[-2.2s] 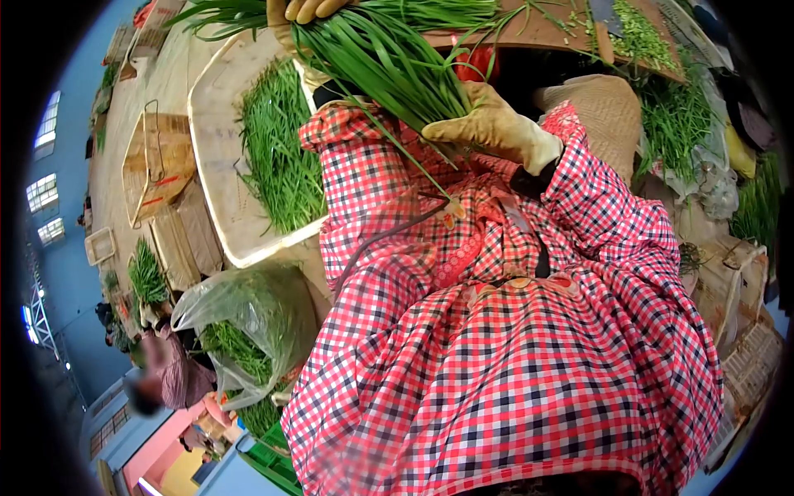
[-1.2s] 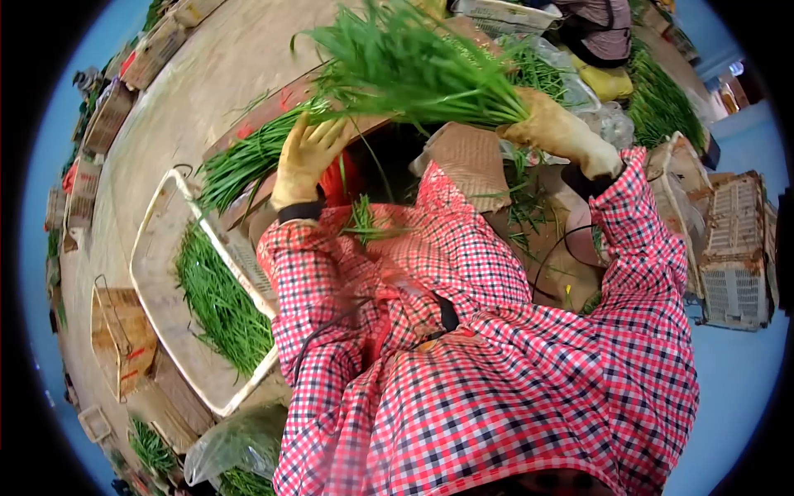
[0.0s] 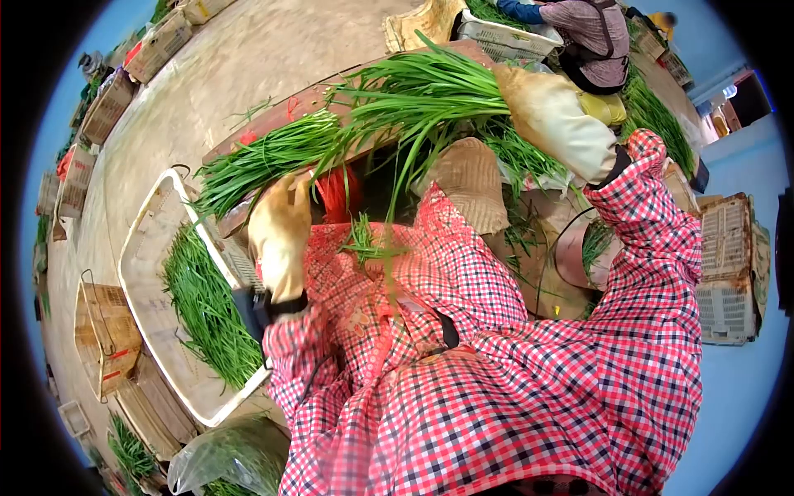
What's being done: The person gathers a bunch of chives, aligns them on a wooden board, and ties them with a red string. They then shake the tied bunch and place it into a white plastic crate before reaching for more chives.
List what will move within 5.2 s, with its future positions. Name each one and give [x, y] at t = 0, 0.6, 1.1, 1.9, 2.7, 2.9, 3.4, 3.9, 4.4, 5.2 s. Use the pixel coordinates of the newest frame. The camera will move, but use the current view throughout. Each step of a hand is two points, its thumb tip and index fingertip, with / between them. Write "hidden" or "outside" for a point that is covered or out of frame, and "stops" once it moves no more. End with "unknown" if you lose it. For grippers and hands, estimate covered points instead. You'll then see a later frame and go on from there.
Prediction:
bunch of trimmed chives: [428, 89] [356, 97] [300, 124] [263, 119] outside [392, 8] [248, 67] [192, 145] [207, 135] [179, 130]
left hand: [312, 189]/[303, 175] [331, 102]/[390, 80] [306, 102]/[316, 90] [296, 102]/[298, 95] [375, 24]/[382, 19] [407, 58]/[391, 29] [261, 69]/[276, 58] [177, 136]/[188, 108] [198, 117]/[211, 106] [239, 107]/[233, 100]
right hand: [524, 97]/[503, 74] [425, 107]/[413, 74] [438, 163]/[421, 111] [385, 162]/[395, 158] outside [373, 26]/[373, 6] [346, 52]/[342, 32] [368, 109]/[362, 82] [385, 145]/[379, 119] [308, 178]/[294, 85]

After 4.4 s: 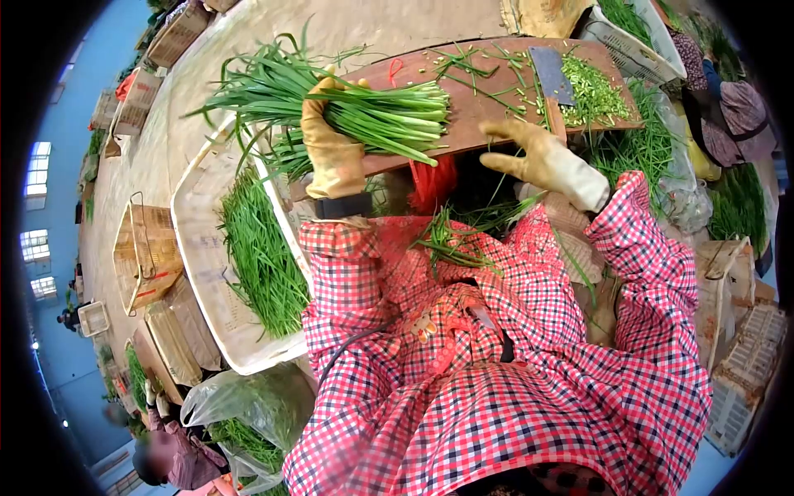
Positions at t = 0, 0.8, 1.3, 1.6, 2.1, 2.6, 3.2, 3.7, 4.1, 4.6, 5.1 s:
bunch of trimmed chives: [329, 105] [302, 94] [311, 35] [331, 62] [361, 96] hidden hidden hidden hidden hidden hidden
thick bundle of chives: [397, 97] [397, 97] [397, 97] [397, 97] [397, 97] [350, 96] [353, 97] [368, 90] [369, 88] [357, 100] [350, 99]
left hand: [323, 86]/[338, 79] [377, 92]/[367, 83] [355, 33]/[342, 16] [330, 70]/[308, 52] [338, 119]/[298, 78] [411, 154]/[389, 86] [411, 167]/[394, 94] [405, 151]/[396, 90] [406, 142]/[397, 88] [405, 147]/[395, 98] [406, 140]/[395, 95]
right hand: [492, 159]/[490, 133] [422, 171]/[432, 88] [406, 47]/[391, 28] [411, 71]/[393, 52] [426, 85]/[417, 80] [438, 106]/[407, 87] [430, 92]/[436, 86] [462, 73]/[449, 59] [487, 44]/[488, 41] [447, 23]/[446, 23] [441, 89]/[432, 87]

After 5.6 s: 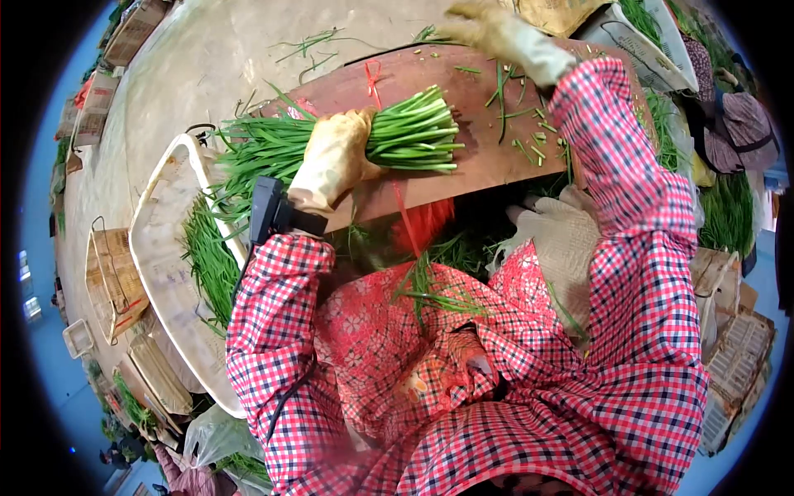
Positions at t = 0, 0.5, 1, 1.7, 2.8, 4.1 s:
thick bundle of chives: [337, 143] [334, 143] [337, 155] [294, 165] [313, 159] [307, 155]
left hand: [379, 166]/[369, 121] [377, 161]/[365, 120] [390, 173]/[374, 113] [378, 161]/[369, 130] [355, 159]/[349, 90] [382, 165]/[342, 86]
right hand: [448, 36]/[452, 8] [419, 148]/[404, 91] [459, 152]/[446, 101] [398, 146]/[397, 94] [414, 156]/[402, 107] [369, 103]/[375, 98]

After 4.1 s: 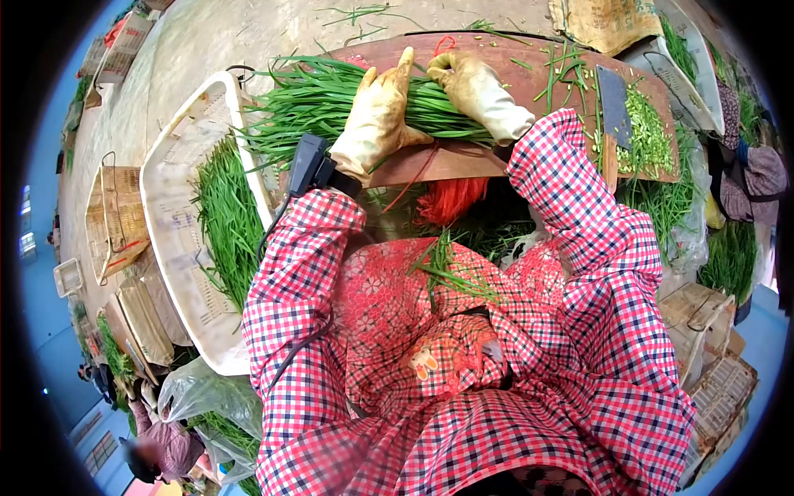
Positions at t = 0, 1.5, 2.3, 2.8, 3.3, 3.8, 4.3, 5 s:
thick bundle of chives: [366, 105] [376, 108] [369, 100] [380, 102] [382, 100] [379, 98] [376, 96] [355, 97]
red string: [428, 161] [455, 150] [467, 166] [467, 166] [452, 168] [452, 162] [439, 184] [439, 184]
left hand: [429, 135]/[408, 49] [422, 132]/[417, 68] [424, 132]/[432, 55] [428, 127]/[428, 68] [432, 120]/[420, 76] [433, 124]/[423, 71] [433, 121]/[422, 76] [438, 121]/[429, 83]
right hand: [429, 73]/[434, 70] [470, 178]/[463, 174] [430, 83]/[450, 77] [474, 144]/[503, 146] [460, 219]/[462, 217] [451, 184]/[447, 191] [521, 209]/[517, 202] [475, 122]/[439, 62]

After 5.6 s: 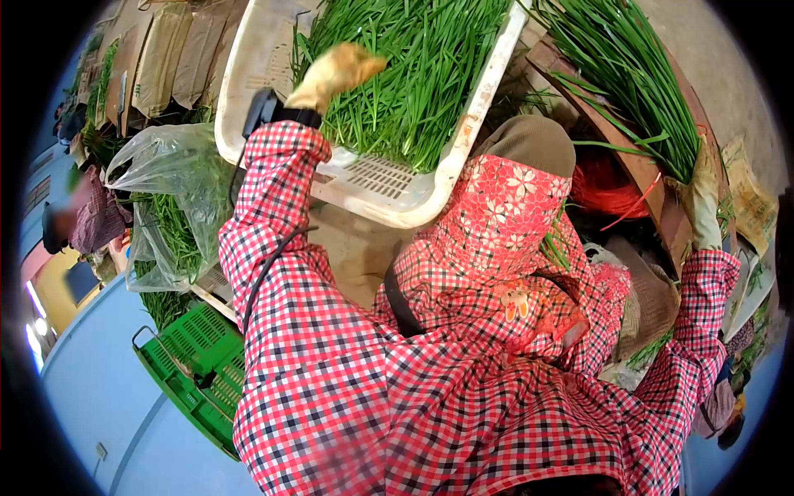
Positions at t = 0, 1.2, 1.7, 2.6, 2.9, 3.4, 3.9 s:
bunch of untrimmed chives: hidden [321, 77] [323, 87] [326, 68] [330, 70] [343, 61] [351, 55]
left hand: [392, 61]/[380, 58] [323, 116]/[314, 119] [326, 112]/[317, 116] [339, 107]/[317, 111] [339, 115]/[325, 113] [331, 119]/[346, 108] [345, 109]/[363, 99]
right hand: [675, 177]/[702, 135] [681, 196]/[709, 150] [685, 195]/[708, 151] [688, 190]/[704, 149] [687, 186]/[705, 146] [689, 194]/[710, 154] [380, 60]/[407, 58]

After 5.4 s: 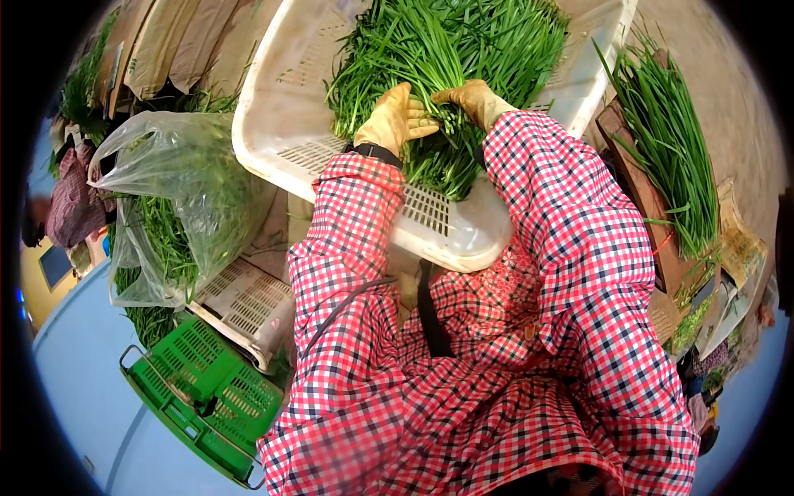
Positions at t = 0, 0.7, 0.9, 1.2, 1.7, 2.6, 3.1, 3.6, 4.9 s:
bunch of untrimmed chives: [434, 62] [435, 63] [432, 63] [435, 60] [404, 47] [745, 223] [736, 316] [720, 297] [735, 304]
left hand: [416, 84]/[415, 98] [438, 127]/[438, 123] [451, 136]/[445, 132] [426, 119]/[399, 121] [420, 102]/[395, 102] [427, 59]/[414, 57] [642, 247]/[640, 225] [703, 344]/[700, 338] [700, 339]/[705, 324]
right hand: [455, 111]/[433, 97] [429, 106]/[431, 97] [457, 118]/[429, 103] [451, 118]/[431, 104] [422, 105]/[424, 100] [692, 302]/[697, 287] [697, 357]/[702, 344] [680, 337]/[699, 328] [613, 363]/[609, 356]

